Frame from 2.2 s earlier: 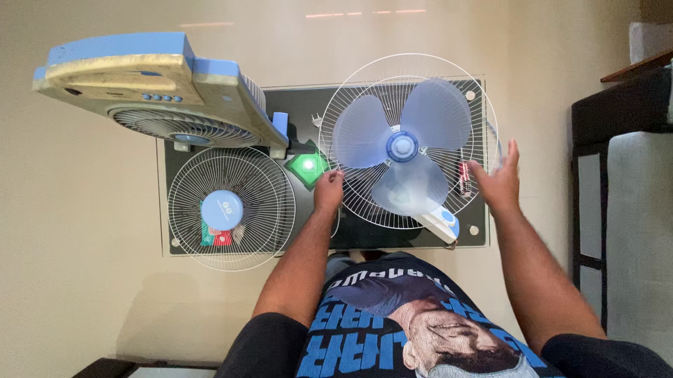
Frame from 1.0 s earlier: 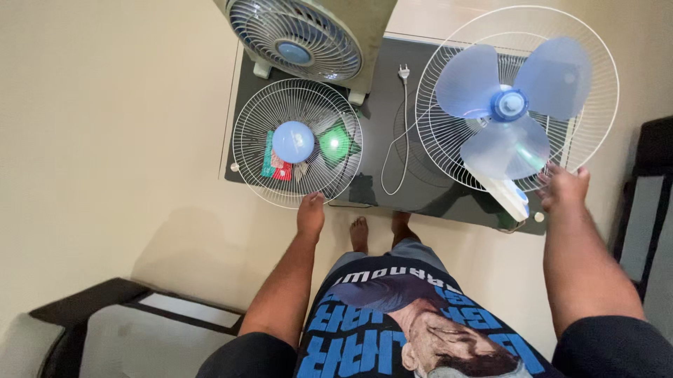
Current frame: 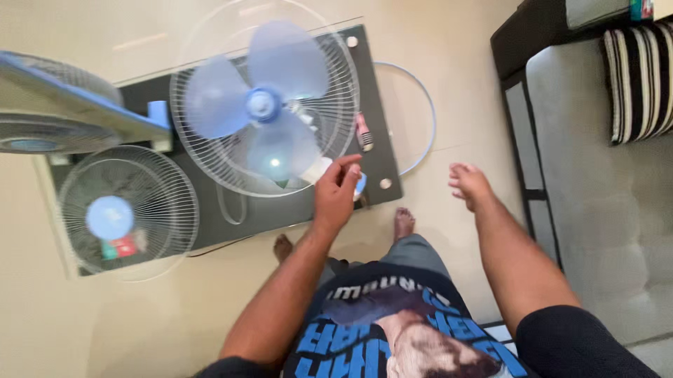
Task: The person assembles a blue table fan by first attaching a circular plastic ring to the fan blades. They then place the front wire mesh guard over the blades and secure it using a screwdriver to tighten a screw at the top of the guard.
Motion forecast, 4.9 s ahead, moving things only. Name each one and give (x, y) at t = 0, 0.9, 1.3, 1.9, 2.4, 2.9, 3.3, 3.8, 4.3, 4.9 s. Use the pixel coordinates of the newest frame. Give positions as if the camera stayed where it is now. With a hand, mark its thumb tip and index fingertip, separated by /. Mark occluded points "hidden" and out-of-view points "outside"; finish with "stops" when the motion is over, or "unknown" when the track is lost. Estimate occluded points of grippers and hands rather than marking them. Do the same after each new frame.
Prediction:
light blue plastic guard ring: (408, 118) (471, 73) (466, 68) (613, 169) outside outside outside outside (415, 306) (457, 124)
left hand: (355, 169)/(358, 159) (457, 155)/(457, 146) (442, 172)/(443, 162) (447, 197)/(441, 187) (447, 232)/(438, 211) (417, 288)/(424, 270) (358, 368)/(374, 353) outside outside (316, 54)/(318, 23)
right hand: (454, 165)/(452, 164) (440, 180)/(440, 182) (452, 164)/(450, 164) (454, 186)/(455, 182) (441, 259)/(449, 246) (452, 229)/(482, 190) (452, 210)/(499, 184) (497, 149)/(501, 155) (609, 68)/(609, 74) outside

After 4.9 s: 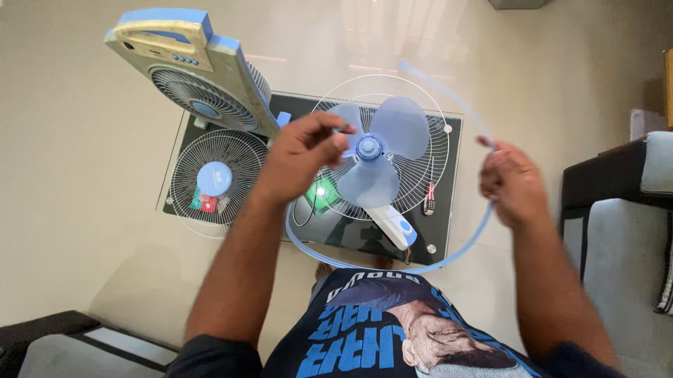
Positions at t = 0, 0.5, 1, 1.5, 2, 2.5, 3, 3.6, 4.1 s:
light blue plastic guard ring: (391, 184) (347, 194) (342, 211) (349, 220) (361, 224) (351, 232) (308, 207) (273, 156) (226, 180)
left hand: (341, 140)/(346, 128) (335, 133)/(338, 121) (341, 166)/(347, 161) (338, 188)/(340, 171) (341, 189)/(351, 177) (325, 185)/(339, 161) (286, 164)/(307, 141) (246, 176)/(252, 93) (287, 153)/(282, 122)
right hand: (500, 152)/(483, 144) (412, 198)/(399, 185) (364, 186)/(365, 151) (364, 177)/(365, 167) (362, 182)/(366, 161) (377, 224)/(375, 202) (346, 157)/(344, 142) (277, 89)/(260, 75) (296, 153)/(258, 113)

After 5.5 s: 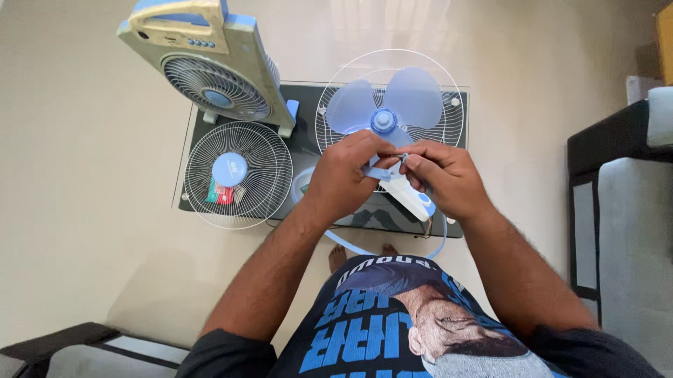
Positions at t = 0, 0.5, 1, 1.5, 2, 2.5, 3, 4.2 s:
light blue plastic guard ring: (373, 210) (375, 192) (380, 193) (390, 203) (391, 205) (390, 203) (381, 200) (406, 208)
left hand: (395, 161)/(392, 152) (393, 163)/(388, 160) (395, 170)/(393, 165) (395, 178)/(393, 160) (394, 169)/(383, 173) (393, 163)/(382, 164) (385, 179)/(385, 165) (401, 172)/(400, 165)
right hand: (412, 157)/(399, 155) (404, 170)/(404, 172) (405, 176)/(407, 177) (407, 177)/(408, 178) (402, 177)/(402, 177) (407, 185)/(408, 179) (405, 188)/(409, 182) (409, 173)/(408, 161)

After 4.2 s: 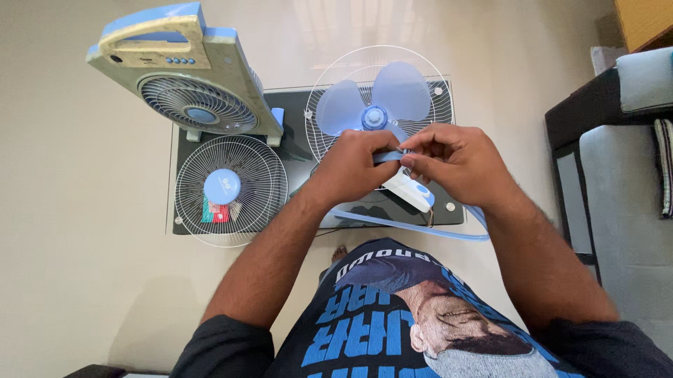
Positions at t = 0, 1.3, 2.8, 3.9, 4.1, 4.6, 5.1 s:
right hand: (406, 163)/(403, 151) (409, 167)/(411, 153) (409, 172)/(409, 160) stops

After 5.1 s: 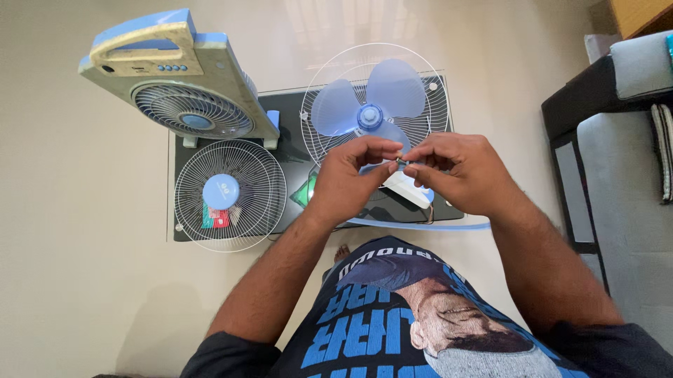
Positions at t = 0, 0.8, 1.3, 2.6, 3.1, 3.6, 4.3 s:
light blue plastic guard ring: (408, 196) (407, 198) (405, 199) (397, 202) (392, 215) (379, 192) (347, 195)
white wire front fan guard with blue cap: (222, 192) (222, 192) (222, 192) (222, 192) (222, 192) (222, 192) (239, 211)
left hand: (398, 166)/(401, 147) (394, 163)/(395, 164) (394, 169)/(393, 163) (381, 174)/(386, 157) (380, 182)/(382, 166) (308, 150)/(310, 141) (252, 261)/(253, 271)
right hand: (408, 174)/(407, 160) (408, 175)/(404, 164) (407, 172)/(404, 161) (397, 179)/(393, 166) (399, 181)/(395, 165) (429, 152)/(427, 141) (398, 154)/(396, 147)

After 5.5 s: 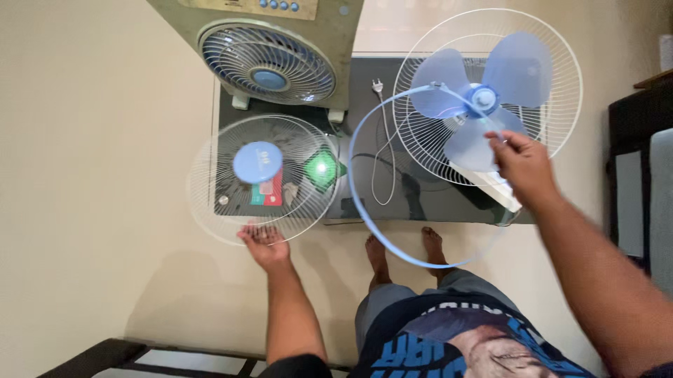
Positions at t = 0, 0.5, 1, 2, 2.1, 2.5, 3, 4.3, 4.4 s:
light blue plastic guard ring: (436, 176) (359, 192) (354, 191) (358, 174) stops
white wire front fan guard with blue cap: (259, 165) (185, 181) (185, 174) (510, 107) (516, 94) (489, 85) (479, 92) stops
left hand: (238, 236)/(247, 230) (185, 277)/(200, 270) (174, 277)/(188, 268) (368, 145)/(369, 138) (391, 122)/(383, 112) (395, 110)/(378, 108) (395, 117)/(377, 115) (391, 113)/(376, 115) (390, 114)/(376, 115)
right hand: (491, 144)/(486, 139) (413, 188)/(413, 182) (415, 180)/(411, 178) (625, 116)/(606, 101) (602, 110)/(597, 103) (565, 98)/(566, 97) (557, 100)/(558, 98) stops

